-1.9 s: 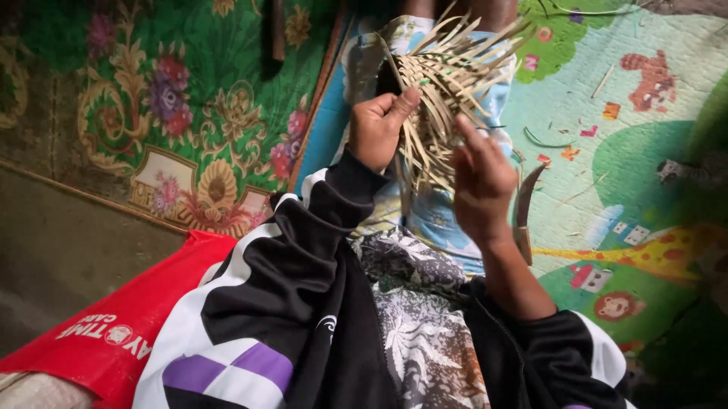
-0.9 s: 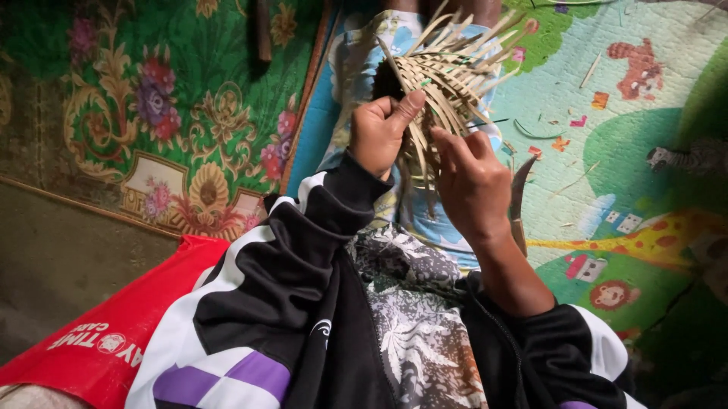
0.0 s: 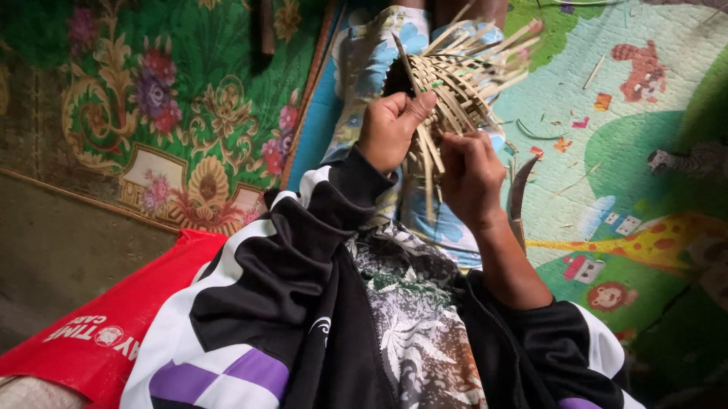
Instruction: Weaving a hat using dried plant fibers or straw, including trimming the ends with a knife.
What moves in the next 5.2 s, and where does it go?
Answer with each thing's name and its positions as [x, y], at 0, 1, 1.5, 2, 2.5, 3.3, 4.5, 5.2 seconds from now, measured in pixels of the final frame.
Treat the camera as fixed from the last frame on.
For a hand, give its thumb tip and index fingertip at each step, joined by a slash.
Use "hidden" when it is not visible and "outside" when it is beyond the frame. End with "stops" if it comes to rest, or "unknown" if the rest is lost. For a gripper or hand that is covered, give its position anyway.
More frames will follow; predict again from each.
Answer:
partly woven straw hat: [438, 91] [431, 84] [447, 114] [444, 109] [442, 115] [442, 114] [431, 112] [432, 113]
left hand: [433, 95]/[419, 126] [423, 108]/[413, 110] [424, 134]/[418, 132] [408, 130]/[398, 119] [409, 126]/[412, 116] [425, 125]/[436, 119] [401, 112]/[388, 113] [401, 106]/[390, 113]
right hand: [453, 142]/[445, 142] [440, 129]/[441, 128] [447, 156]/[459, 154] [439, 147]/[444, 148] [446, 158]/[447, 152] [440, 156]/[444, 153] [445, 160]/[445, 166] [442, 162]/[448, 164]

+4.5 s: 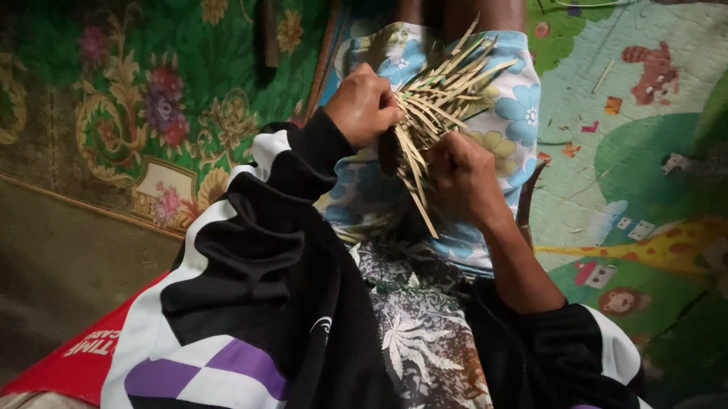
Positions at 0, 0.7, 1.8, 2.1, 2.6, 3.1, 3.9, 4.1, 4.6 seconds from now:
partly woven straw hat: [423, 111] [425, 113] [431, 118] [428, 116] [433, 110] [434, 82] [426, 103] [424, 106] [422, 108]
left hand: [395, 113]/[383, 115] [395, 108]/[385, 115] [414, 119]/[399, 114] [405, 112]/[399, 111] [412, 120]/[407, 118] [409, 106]/[398, 105] [409, 115]/[405, 119] [429, 124]/[416, 127] [432, 126]/[421, 136]
right hand: [437, 157]/[438, 163] [436, 160]/[441, 161] [464, 136]/[465, 141] [446, 146]/[449, 144] [423, 143]/[418, 139] [424, 118]/[435, 112] [432, 140]/[443, 148] [419, 150]/[434, 148] [423, 144]/[433, 154]

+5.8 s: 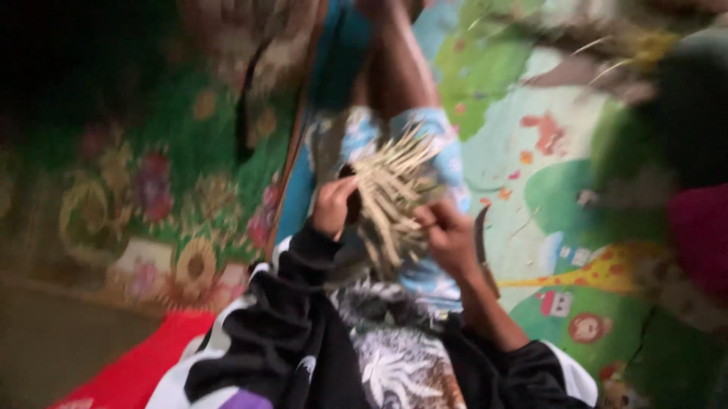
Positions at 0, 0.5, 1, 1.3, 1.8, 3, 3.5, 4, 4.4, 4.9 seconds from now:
left hand: [358, 176]/[362, 175] [370, 204]/[372, 206] [376, 206]/[377, 210] [376, 203]/[374, 207] [374, 195]/[368, 215] [378, 203]/[377, 222] [377, 200]/[380, 215] [376, 204]/[373, 218] [384, 210]/[377, 220] [375, 218]/[368, 224]
right hand: [419, 211]/[420, 219] [395, 218]/[392, 219] [391, 222]/[391, 218] [383, 231]/[385, 229] [414, 221]/[405, 203] [412, 225]/[390, 220] [404, 225]/[391, 221] [401, 226]/[396, 224] [414, 226]/[393, 220] [399, 222]/[389, 225]

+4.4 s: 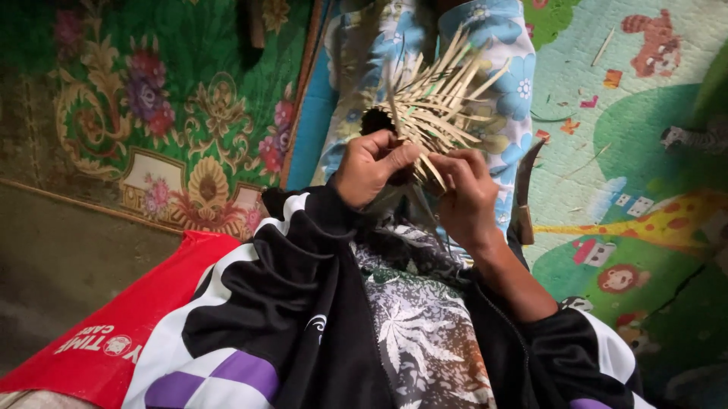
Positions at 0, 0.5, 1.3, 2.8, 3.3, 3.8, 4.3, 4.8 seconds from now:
partly woven straw hat: [412, 120] [410, 123] [419, 123] [438, 135] [433, 149] [435, 128] [427, 139] [428, 137]
curved knife with wooden handle: [522, 193] [522, 193] [522, 193] [613, 122] [502, 136] [473, 171] [549, 191] [547, 192]
left hand: [419, 146]/[409, 157] [406, 151]/[397, 157] [384, 110]/[407, 96] [429, 108]/[433, 107] [441, 123]/[447, 125] [431, 97]/[435, 101] [406, 102]/[436, 90] [429, 144]/[443, 144]
right hand: [455, 168]/[430, 160] [436, 160]/[423, 164] [424, 155]/[419, 153] [613, 113]/[583, 118] [464, 92]/[462, 126] [432, 157]/[438, 185] [567, 146]/[545, 166] [522, 150]/[518, 146]

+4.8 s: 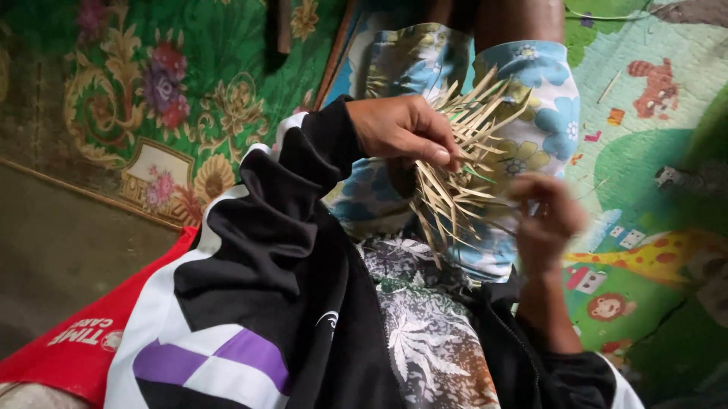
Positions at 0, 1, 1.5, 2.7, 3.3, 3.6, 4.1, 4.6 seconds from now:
partly woven straw hat: [444, 157] [435, 140] [432, 139] [429, 144] [432, 144] [432, 141] [432, 135] [435, 134]
left hand: [444, 162]/[456, 164] [417, 144]/[405, 142] [399, 138]/[389, 141] [397, 141]/[388, 146] [408, 144]/[402, 147] [400, 145]/[383, 128] [425, 162]/[424, 167] [433, 161]/[428, 167]
right hand: [521, 183]/[519, 178] [431, 177]/[427, 172] [436, 187]/[433, 176] [442, 191]/[446, 191] [447, 186]/[452, 180] [484, 174]/[488, 174] [435, 165]/[439, 165] [439, 160]/[447, 170]

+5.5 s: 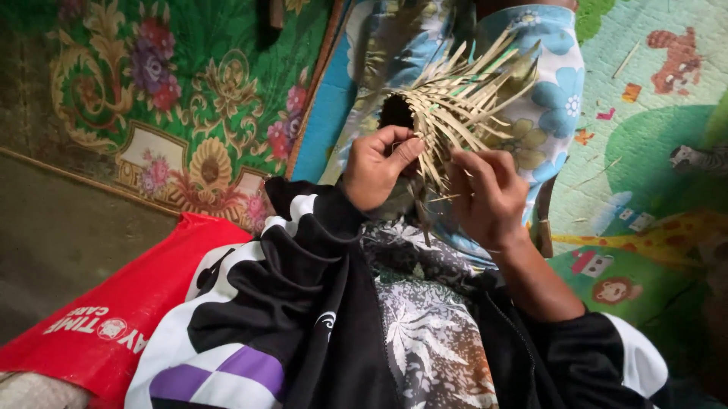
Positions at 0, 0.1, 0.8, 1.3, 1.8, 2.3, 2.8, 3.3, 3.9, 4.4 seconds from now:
partly woven straw hat: [430, 111] [430, 111] [437, 115] [438, 118] [420, 109] [417, 119] [415, 119] [407, 116] [417, 120] [412, 114]
left hand: [422, 141]/[421, 142] [426, 143]/[425, 145] [442, 150]/[436, 149] [441, 155]/[436, 153] [428, 140]/[413, 151] [432, 169]/[432, 165] [436, 151]/[418, 155] [407, 139]/[391, 147] [427, 156]/[409, 164] [412, 149]/[408, 151]
right hand: [458, 163]/[451, 156] [448, 155]/[440, 147] [450, 147]/[456, 155] [460, 162]/[443, 178] [430, 156]/[433, 171] [429, 156]/[432, 164] [425, 164]/[425, 170] [425, 171]/[426, 177] [428, 165]/[428, 174] [439, 174]/[432, 175]

